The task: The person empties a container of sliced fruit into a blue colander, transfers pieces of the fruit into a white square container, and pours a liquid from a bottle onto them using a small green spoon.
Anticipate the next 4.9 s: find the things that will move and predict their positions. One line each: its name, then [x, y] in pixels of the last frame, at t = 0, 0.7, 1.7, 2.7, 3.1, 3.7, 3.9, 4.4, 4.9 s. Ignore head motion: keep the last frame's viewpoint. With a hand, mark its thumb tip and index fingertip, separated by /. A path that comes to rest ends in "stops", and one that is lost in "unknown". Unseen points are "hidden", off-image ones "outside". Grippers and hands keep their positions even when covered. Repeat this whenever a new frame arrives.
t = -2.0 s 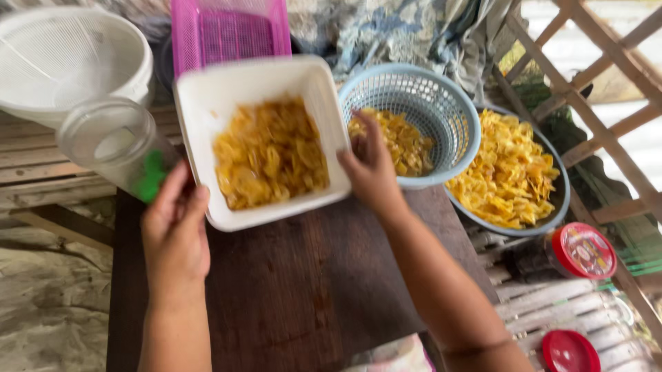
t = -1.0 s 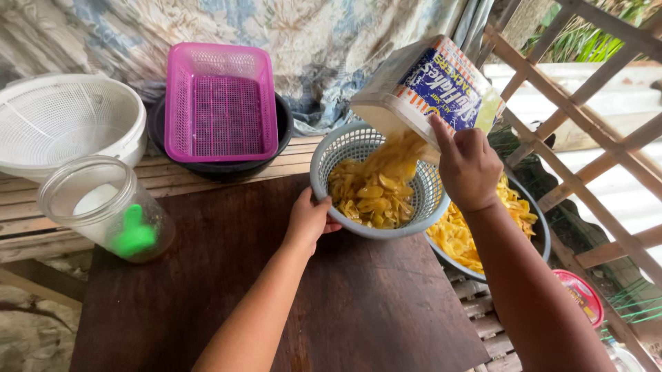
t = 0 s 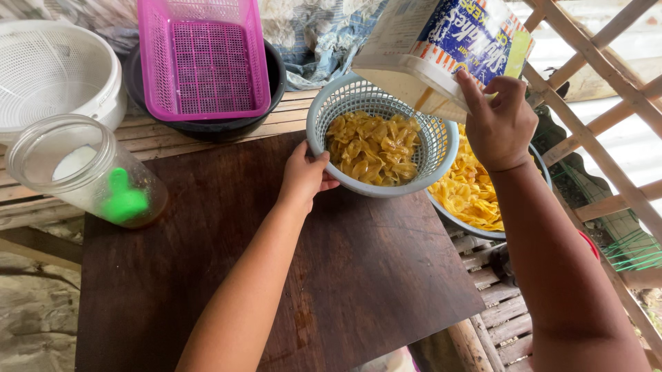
white square plastic container: [443, 57] [449, 54] [452, 72] [218, 179] [239, 194] [238, 189] [242, 190] stops
left hand: [326, 154]/[324, 144] [329, 155]/[322, 141] [327, 154]/[321, 140] [168, 221]/[164, 211] [191, 221]/[185, 210] [191, 212]/[188, 203] [196, 210]/[192, 201] stops
right hand: [483, 92]/[461, 76] [493, 89]/[473, 68] [503, 102]/[491, 72] [317, 165]/[322, 129] [488, 137]/[522, 128] [456, 152]/[485, 139] [450, 152]/[480, 134] [449, 171]/[477, 139] [453, 163]/[477, 138]

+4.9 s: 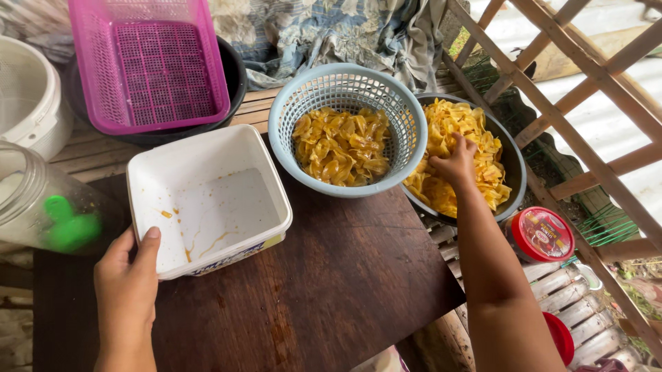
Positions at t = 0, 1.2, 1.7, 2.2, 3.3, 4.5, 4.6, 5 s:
white square plastic container: [209, 202] [209, 203] [200, 208] [185, 215] [211, 200] [209, 201] stops
handful of yellow fruit slices: [453, 148] [482, 148] [466, 91] [213, 203] [224, 207] stops
left hand: [153, 231]/[151, 218] [157, 228]/[154, 217] [157, 224]/[158, 216] [160, 222]/[165, 216] [162, 221]/[168, 212] stops
right hand: [432, 159]/[455, 132] [478, 145]/[487, 132] [466, 94]/[475, 62] [214, 204]/[202, 151] [412, 181]/[428, 149] [405, 182]/[419, 153] [405, 182]/[417, 154] [430, 165]/[443, 152]

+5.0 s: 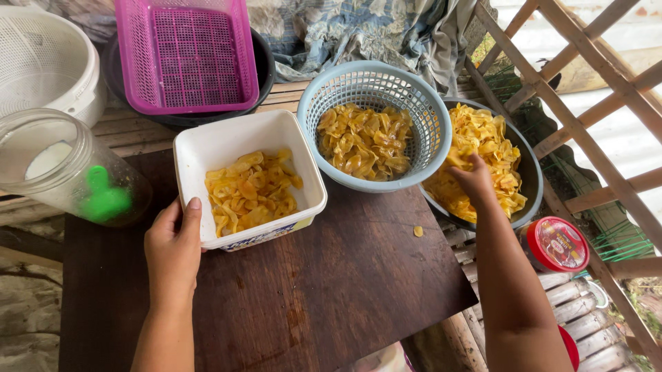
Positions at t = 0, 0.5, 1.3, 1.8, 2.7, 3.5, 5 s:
white square plastic container: [249, 180] [244, 182] [235, 190] [211, 215] stops
clear plastic jar: [72, 167] [72, 167] [72, 167] [72, 167] [150, 138] [118, 111] [151, 84]
small green spoon: [103, 196] [103, 196] [103, 196] [103, 196] hidden [261, 136] [277, 165]
handful of yellow fruit slices: [460, 161] [479, 143] [294, 100] [238, 188] hidden hidden hidden
right hand: [449, 166]/[463, 155] [476, 156]/[484, 145] [298, 104]/[295, 77] [259, 153]/[255, 151] [165, 165]/[154, 149] [292, 148]/[288, 136] [303, 182]/[299, 172]

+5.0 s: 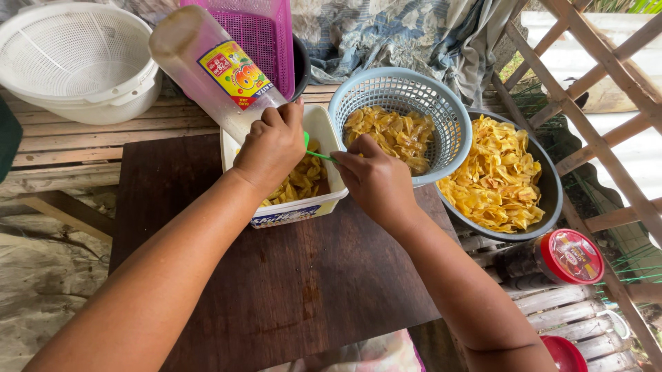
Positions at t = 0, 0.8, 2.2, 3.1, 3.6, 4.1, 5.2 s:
white square plastic container: [292, 176] [292, 176] [292, 176] [275, 166] [256, 152] [254, 153] [261, 151]
clear plastic jar: [219, 74] [225, 81] [201, 100] [86, 148] stops
small green spoon: [314, 151] [314, 145] [225, 108] [130, 173] stops
left hand: [283, 120]/[292, 94] [280, 130]/[291, 98] [188, 83]/[192, 53] [133, 132]/[106, 114] [211, 162]/[206, 147] [206, 173]/[203, 161] [207, 168]/[208, 152]
right hand: [338, 165]/[334, 157] [345, 165]/[337, 153] [262, 112]/[261, 99] [329, 164]/[341, 137] [330, 152]/[335, 120] [330, 157]/[331, 126] [334, 158]/[335, 129]

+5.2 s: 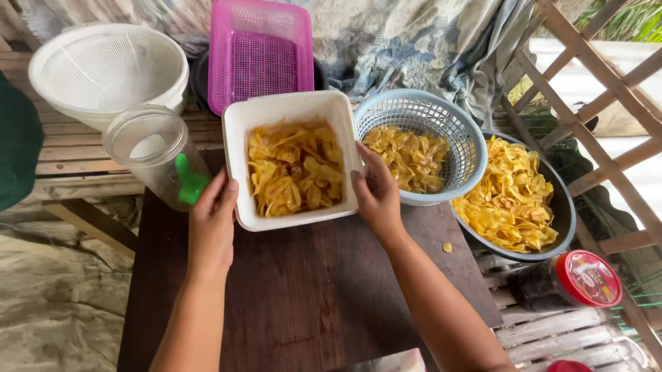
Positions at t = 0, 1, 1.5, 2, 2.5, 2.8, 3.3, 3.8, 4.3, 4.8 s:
white square plastic container: [293, 160] [288, 146] [289, 150] [288, 154] [288, 158] [293, 167] [291, 167] [291, 170] [288, 162] [289, 164]
left hand: [234, 175]/[235, 161] [227, 166]/[227, 149] [231, 167]/[231, 152] [234, 176]/[234, 159] [232, 182]/[231, 168] [234, 187]/[234, 173] [231, 187]/[231, 172] [230, 186]/[232, 173] [230, 181]/[232, 167] [231, 187]/[233, 174]
right hand: [353, 169]/[355, 142] [350, 154]/[353, 129] [349, 155]/[352, 132] [349, 166]/[351, 138] [349, 168]/[350, 144] [350, 172]/[352, 147] [351, 177]/[353, 149] stops

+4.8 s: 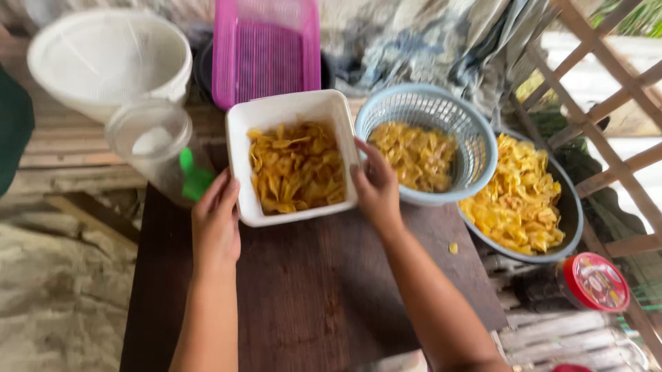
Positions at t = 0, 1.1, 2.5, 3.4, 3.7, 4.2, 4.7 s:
white square plastic container: [293, 157] [286, 146] [291, 140] [292, 164] [288, 167] [291, 163] [295, 152]
left hand: [235, 179]/[236, 166] [230, 172]/[230, 156] [234, 161]/[232, 143] [236, 183]/[235, 164] [237, 186]/[235, 168] [239, 185]/[236, 168] [239, 172]/[238, 156]
right hand: [351, 173]/[354, 145] [350, 165]/[353, 134] [353, 157]/[356, 126] [352, 177]/[354, 145] [350, 182]/[351, 148] [352, 180]/[353, 146] [356, 174]/[357, 138]

